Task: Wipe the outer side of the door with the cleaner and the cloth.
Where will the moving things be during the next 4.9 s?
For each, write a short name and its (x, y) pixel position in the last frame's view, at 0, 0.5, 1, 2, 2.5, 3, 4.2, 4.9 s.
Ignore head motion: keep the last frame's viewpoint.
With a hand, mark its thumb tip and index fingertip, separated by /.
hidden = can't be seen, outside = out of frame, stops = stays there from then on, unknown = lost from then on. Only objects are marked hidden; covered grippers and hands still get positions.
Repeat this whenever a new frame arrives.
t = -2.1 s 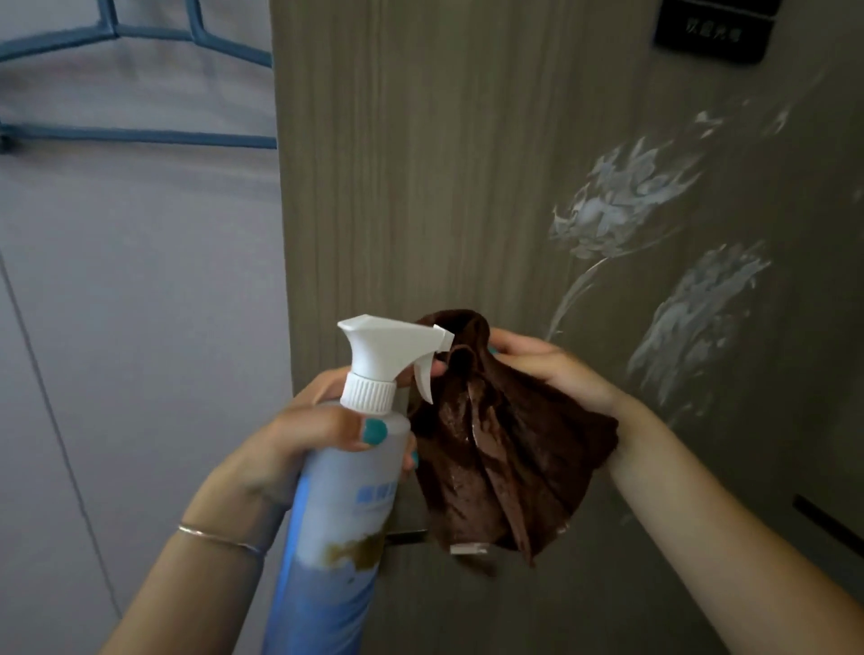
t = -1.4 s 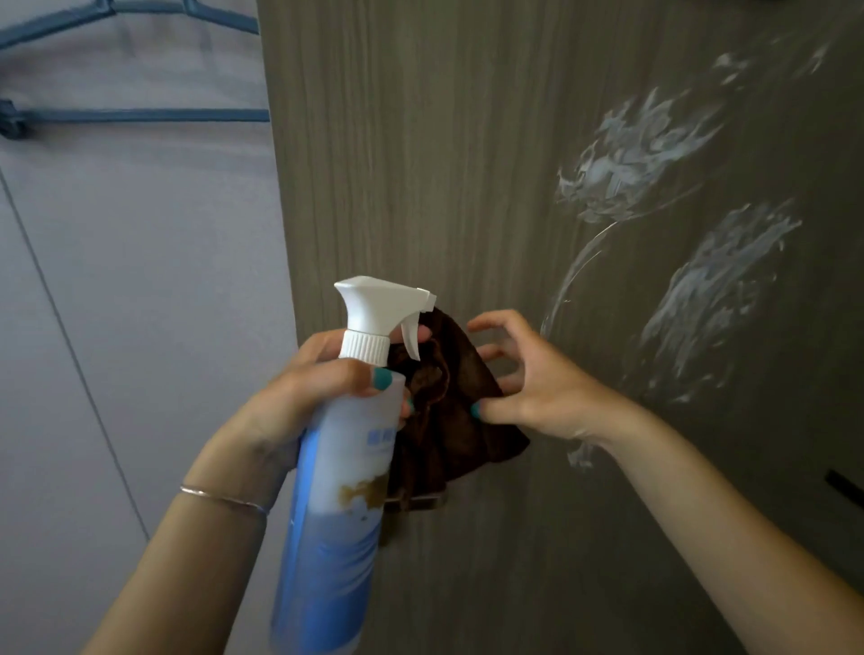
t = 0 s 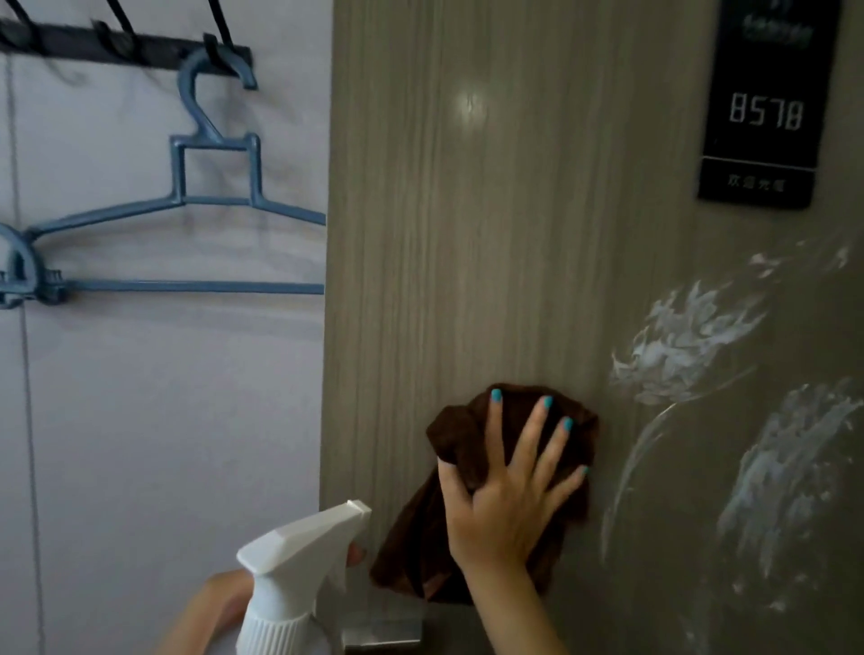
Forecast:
blue and white spray bottle: outside outside outside (831, 585) (781, 531) (807, 583) (602, 540) (645, 567)
brown cloth: (489, 489) (411, 386) (466, 499) outside outside (857, 480) (659, 340) (651, 310)
right hand: (443, 451)/(493, 393) (348, 371)/(362, 298) (402, 465)/(442, 402) outside unknown

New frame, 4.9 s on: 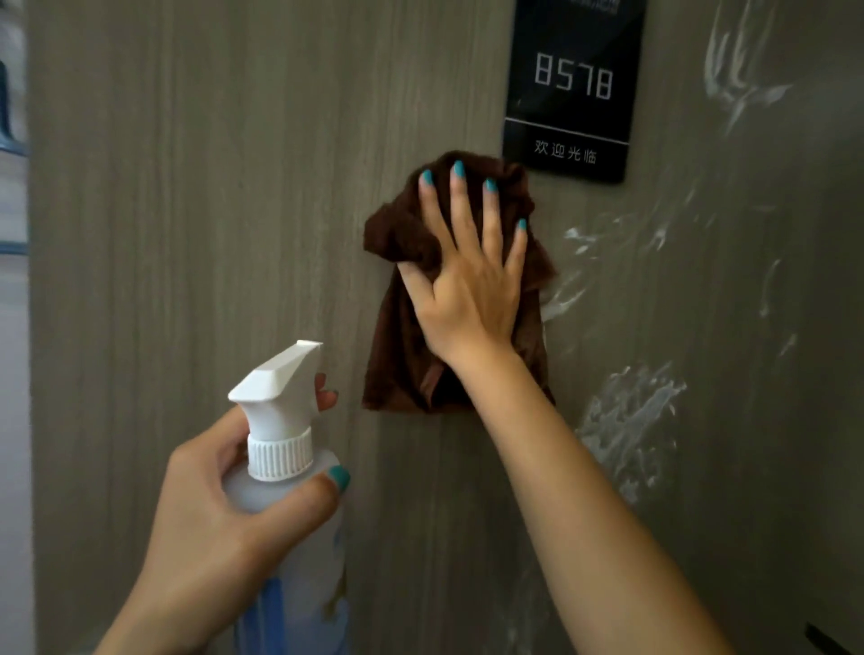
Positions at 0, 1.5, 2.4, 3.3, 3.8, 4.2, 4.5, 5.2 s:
blue and white spray bottle: (290, 567) (421, 419) (435, 424) (713, 448) (778, 433) (795, 337) (771, 245) (758, 186)
brown cloth: (459, 284) (571, 309) (603, 313) (659, 301) (790, 324) (793, 342) (791, 340) (795, 334)
left hand: (339, 500)/(340, 392) (468, 346)/(450, 298) (477, 348)/(460, 300) (744, 371)/(661, 314) (819, 360)/(736, 296) (858, 258)/(796, 226) (840, 151)/(807, 139) (846, 80)/(816, 79)
right hand: (402, 255)/(430, 183) (525, 298)/(533, 225) (556, 298)/(563, 227) (615, 296)/(624, 228) (756, 301)/(777, 247) (740, 323)/(766, 262) (742, 324)/(760, 266) (754, 304)/(749, 263)

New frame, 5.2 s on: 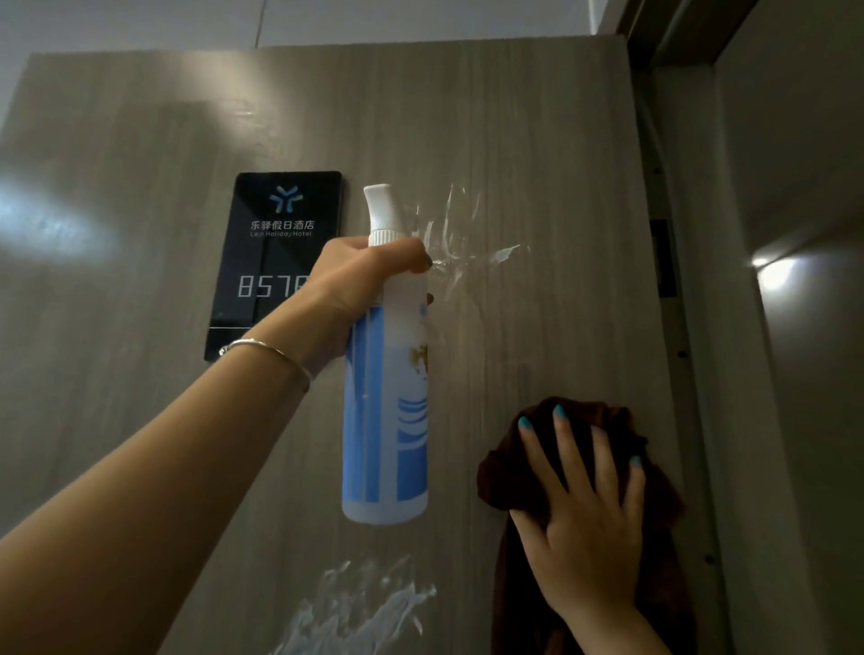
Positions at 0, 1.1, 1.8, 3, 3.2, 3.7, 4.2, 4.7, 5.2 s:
blue and white spray bottle: (387, 365) (279, 379) (285, 374) (281, 378) (210, 353) (235, 361) (243, 365) (252, 358) (281, 378)
brown cloth: (583, 520) (453, 265) (460, 225) (448, 289) (463, 228) (423, 276) (383, 393) (369, 426) (525, 381)
left hand: (429, 264)/(423, 263) (302, 289)/(316, 285) (304, 287)/(316, 284) (304, 288)/(314, 287) (247, 270)/(258, 273) (273, 280)/(280, 282) (273, 273)/(275, 278) (260, 285)/(279, 267) (327, 286)/(323, 287)
right hand: (510, 479)/(530, 423) (393, 235)/(408, 188) (407, 195)/(421, 155) (392, 259)/(401, 215) (411, 195)/(424, 157) (364, 249)/(366, 204) (329, 367)/(337, 305) (312, 396)/(339, 333) (477, 344)/(500, 287)

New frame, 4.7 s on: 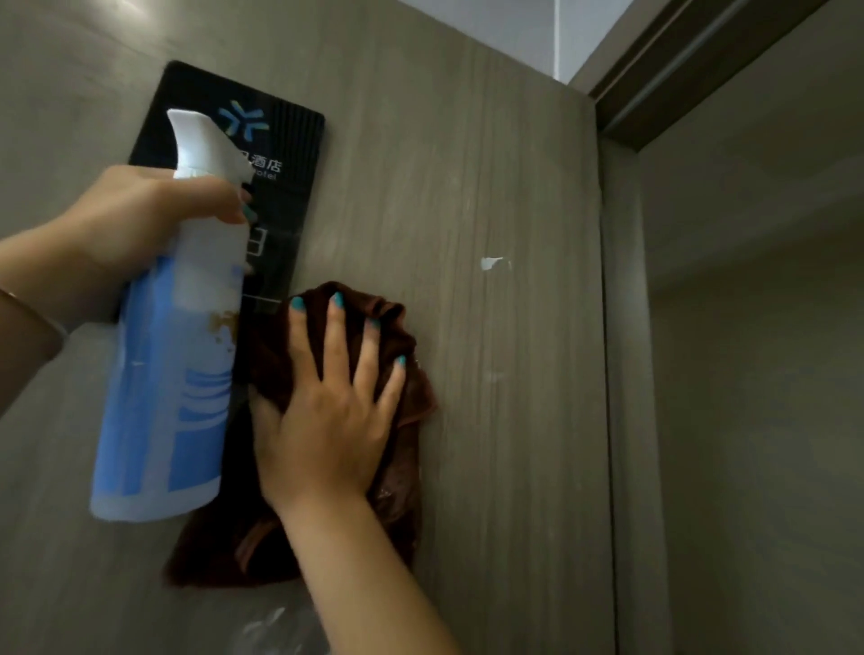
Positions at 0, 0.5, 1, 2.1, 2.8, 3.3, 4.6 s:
blue and white spray bottle: (182, 324) (231, 360) (232, 360) (226, 365) (220, 361) (208, 352) (175, 403)
brown cloth: (324, 432) (507, 396) (511, 339) (516, 445) (489, 203) (502, 207) (362, 339)
left hand: (238, 224)/(238, 207) (326, 250)/(314, 250) (307, 239)/(303, 242) (298, 256)/(317, 245) (279, 266)/(288, 252) (272, 272)/(286, 254) (255, 325)/(258, 280)
right hand: (253, 388)/(294, 311) (465, 352)/(488, 296) (472, 287)/(498, 238) (474, 413)/(503, 354) (453, 156)/(480, 130) (467, 173)/(486, 133) (291, 309)/(308, 240)

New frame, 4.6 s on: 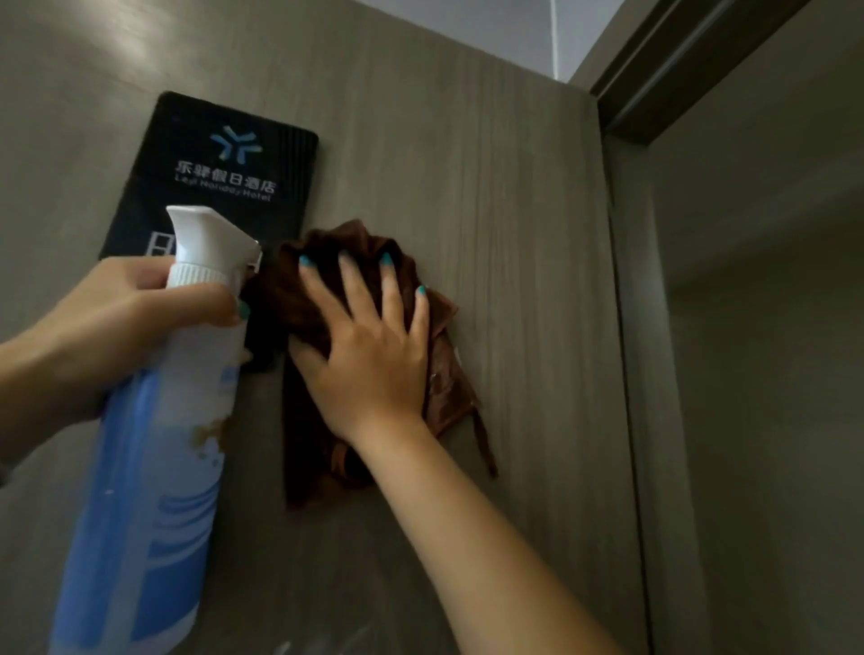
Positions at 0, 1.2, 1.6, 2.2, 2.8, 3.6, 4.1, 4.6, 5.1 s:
blue and white spray bottle: (162, 439) outside outside outside hidden outside outside hidden hidden
brown cloth: (365, 358) (584, 516) outside outside outside outside outside outside outside
left hand: (239, 354)/(249, 305) (426, 631)/(421, 568) outside outside unknown
right hand: (290, 331)/(304, 259) (535, 500)/(552, 430) outside outside outside outside outside outside outside

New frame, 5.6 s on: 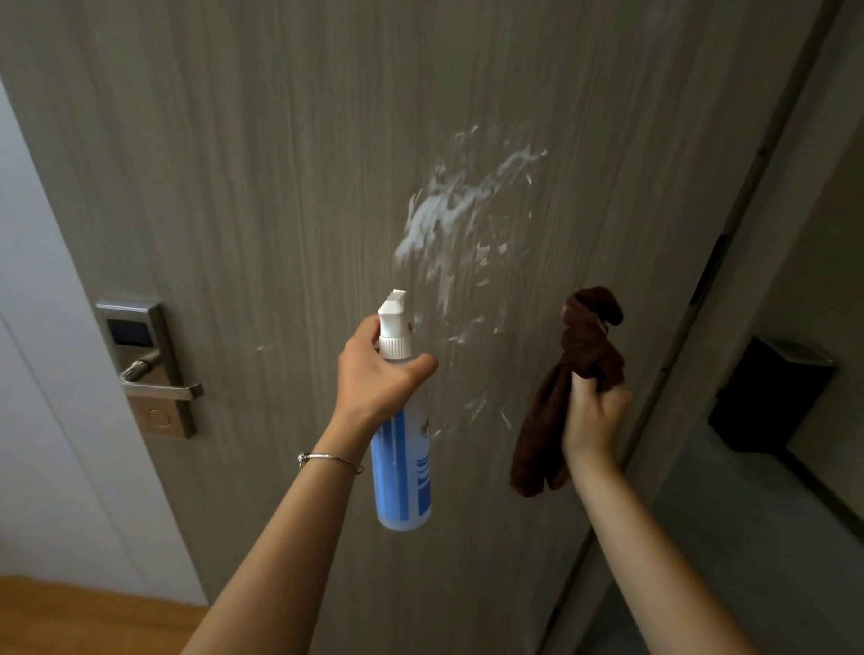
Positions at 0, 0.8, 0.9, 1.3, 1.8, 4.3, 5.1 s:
blue and white spray bottle: (401, 421) (451, 463) (459, 464) (465, 476) (396, 490) (273, 374) (296, 353)
brown cloth: (574, 378) (584, 380) (589, 386) (591, 399) (545, 408) (357, 340) (397, 325)
left hand: (430, 359)/(407, 339) (496, 408)/(472, 379) (501, 410)/(477, 386) (504, 422)/(485, 391) (421, 433)/(400, 417) (301, 371)/(303, 343) (324, 322)/(322, 292)
right hand: (572, 352)/(565, 328) (585, 351)/(580, 327) (591, 357)/(583, 332) (590, 370)/(584, 341) (544, 379)/(537, 351) (336, 332)/(362, 301) (368, 309)/(397, 279)

